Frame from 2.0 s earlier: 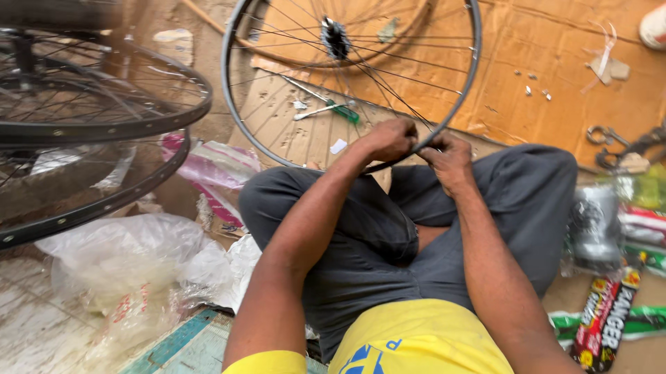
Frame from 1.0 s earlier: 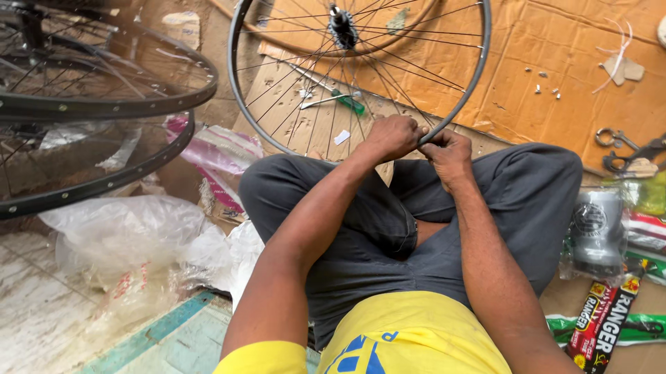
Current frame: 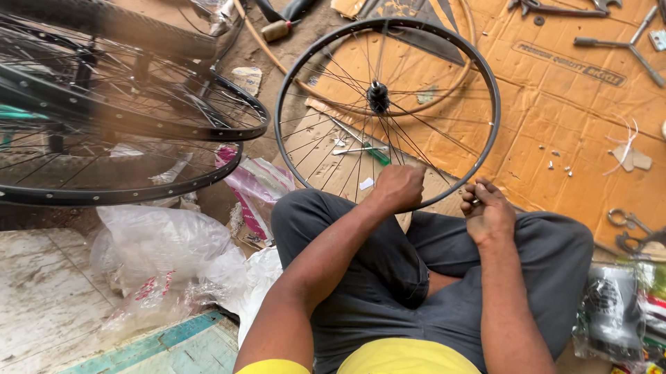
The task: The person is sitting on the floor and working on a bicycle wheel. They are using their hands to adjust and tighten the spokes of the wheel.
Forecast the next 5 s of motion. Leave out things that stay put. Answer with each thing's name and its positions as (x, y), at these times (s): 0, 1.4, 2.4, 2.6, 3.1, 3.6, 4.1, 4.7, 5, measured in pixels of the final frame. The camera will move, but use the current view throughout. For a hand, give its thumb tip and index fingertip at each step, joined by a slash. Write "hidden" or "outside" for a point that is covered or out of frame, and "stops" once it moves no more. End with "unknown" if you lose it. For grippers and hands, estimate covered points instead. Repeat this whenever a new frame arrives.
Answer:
left hand: (414, 186)/(413, 180) (438, 170)/(433, 179) (435, 170)/(432, 178) (436, 170)/(432, 178) (439, 172)/(433, 180) (439, 175)/(433, 182) (440, 174)/(435, 183) (441, 175)/(430, 183) (440, 176)/(429, 182)
right hand: (481, 187)/(480, 182) (458, 189)/(457, 180) (446, 190)/(444, 185) (444, 188)/(444, 184) (437, 186)/(442, 185) (439, 187)/(445, 187) (440, 189)/(442, 187) stops

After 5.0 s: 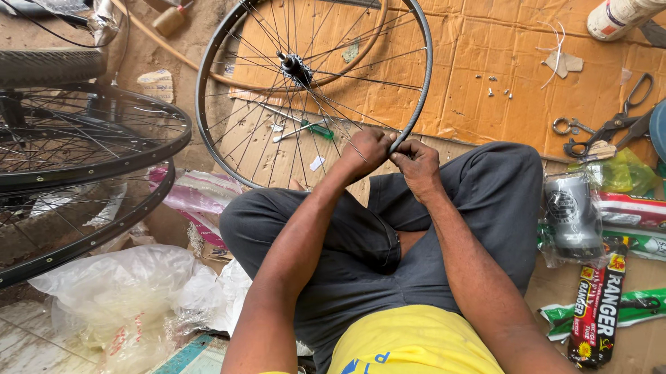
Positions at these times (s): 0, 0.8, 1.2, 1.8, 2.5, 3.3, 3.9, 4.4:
black spoked bicycle wheel without tire: (305, 75) (304, 76) (306, 75) (292, 67) (283, 50) (271, 32) (280, 30) (275, 36)
left hand: (388, 137)/(379, 146) (394, 142)/(387, 147) (392, 137)/(381, 149) (315, 96)/(328, 91) (316, 81)/(302, 68) (297, 87)/(300, 77) (293, 97)/(294, 89) (307, 83)/(302, 80)
right hand: (392, 155)/(391, 153) (394, 156)/(395, 155) (395, 157)/(395, 156) (341, 52)/(345, 43) (310, 35)/(317, 35) (301, 20)/(310, 20) (319, 35)/(339, 37) (339, 105)/(349, 111)

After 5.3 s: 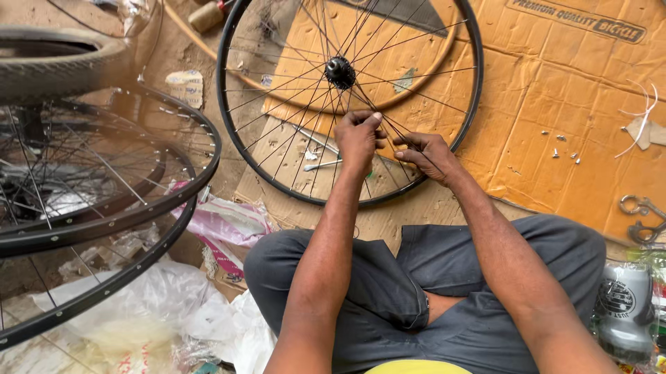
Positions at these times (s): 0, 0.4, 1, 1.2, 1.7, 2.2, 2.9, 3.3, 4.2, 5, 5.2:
black spoked bicycle wheel without tire: (343, 76) (345, 75) (368, 91) (375, 106) (372, 95) (364, 95) stops
left hand: (379, 112)/(374, 113) (364, 104)/(369, 104) (413, 146)/(412, 141) (412, 184)/(400, 183) (425, 192)/(418, 201) (429, 177)/(419, 177) (428, 171)/(419, 172) (427, 170)/(418, 173) (436, 185)/(426, 184) (435, 189)/(424, 189) (432, 179)/(416, 183)
right hand: (398, 153)/(399, 148) (528, 104)/(467, 100) (442, 179)/(448, 194) (450, 188)/(458, 206) (504, 189)/(498, 186) (453, 201)/(450, 197) (427, 199)/(430, 198) (428, 196)/(437, 193) stops

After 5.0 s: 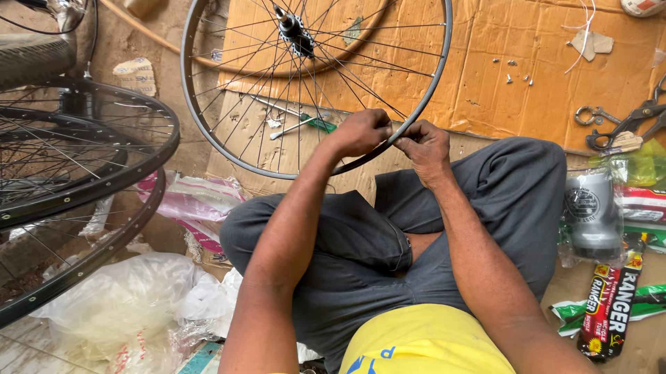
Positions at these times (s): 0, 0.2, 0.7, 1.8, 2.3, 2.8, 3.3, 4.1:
left hand: (396, 133)/(387, 136) (392, 124)/(379, 132) (375, 108)/(375, 114) (394, 138)/(390, 141) (411, 129)/(405, 124) (394, 111)/(393, 122) (391, 112)/(389, 122) (395, 113)/(394, 122)
right hand: (396, 140)/(401, 138) (394, 140)/(399, 138) (394, 143)/(398, 141) (441, 127)/(443, 122) (441, 124)/(441, 117) (426, 128)/(426, 124) (427, 115)/(424, 98) (417, 133)/(403, 128)

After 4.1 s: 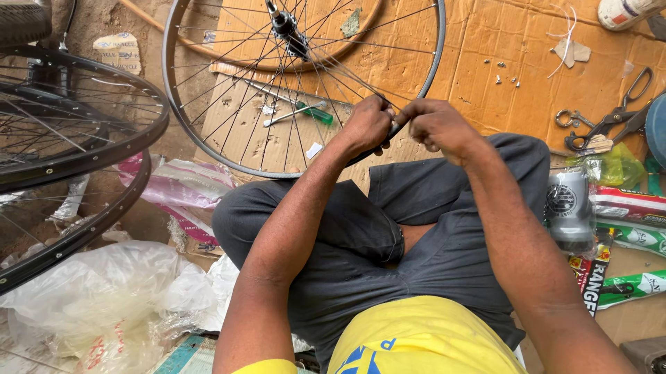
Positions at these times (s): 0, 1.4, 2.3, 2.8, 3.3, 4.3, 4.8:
black spoked bicycle wheel without tire: (299, 44) (301, 41) (306, 40) (308, 41) (305, 38) (309, 40) (335, 45)
left hand: (394, 110)/(392, 118) (395, 107)/(391, 120) (396, 109)/(395, 119) (398, 105)/(390, 118) (404, 107)/(399, 115) (400, 105)/(396, 119) (379, 172)/(365, 179)
right hand: (414, 131)/(400, 126) (401, 125)/(403, 123) (395, 124)/(401, 121) (400, 123)/(402, 117) (400, 121)/(401, 116) (404, 127)/(404, 122) (450, 113)/(456, 124)

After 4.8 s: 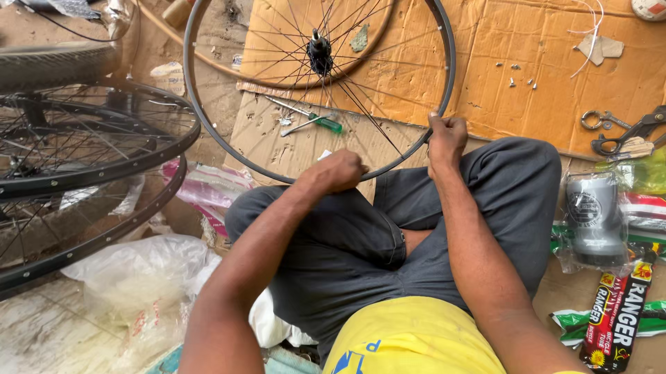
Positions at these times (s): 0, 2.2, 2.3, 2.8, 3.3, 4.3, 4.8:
black spoked bicycle wheel without tire: (321, 58) (287, 51) (283, 46) (287, 43) (287, 42) (280, 46) (275, 50)
left hand: (367, 170)/(356, 177) (307, 67)/(297, 63) (306, 63)/(300, 63) (294, 59)/(302, 65) (291, 62)/(302, 67) (286, 65)/(295, 72) (295, 62)/(291, 65)
right hand: (433, 112)/(441, 123) outside outside (290, 22)/(298, 33) outside/(304, 11) outside/(293, 3) (360, 81)/(349, 99)

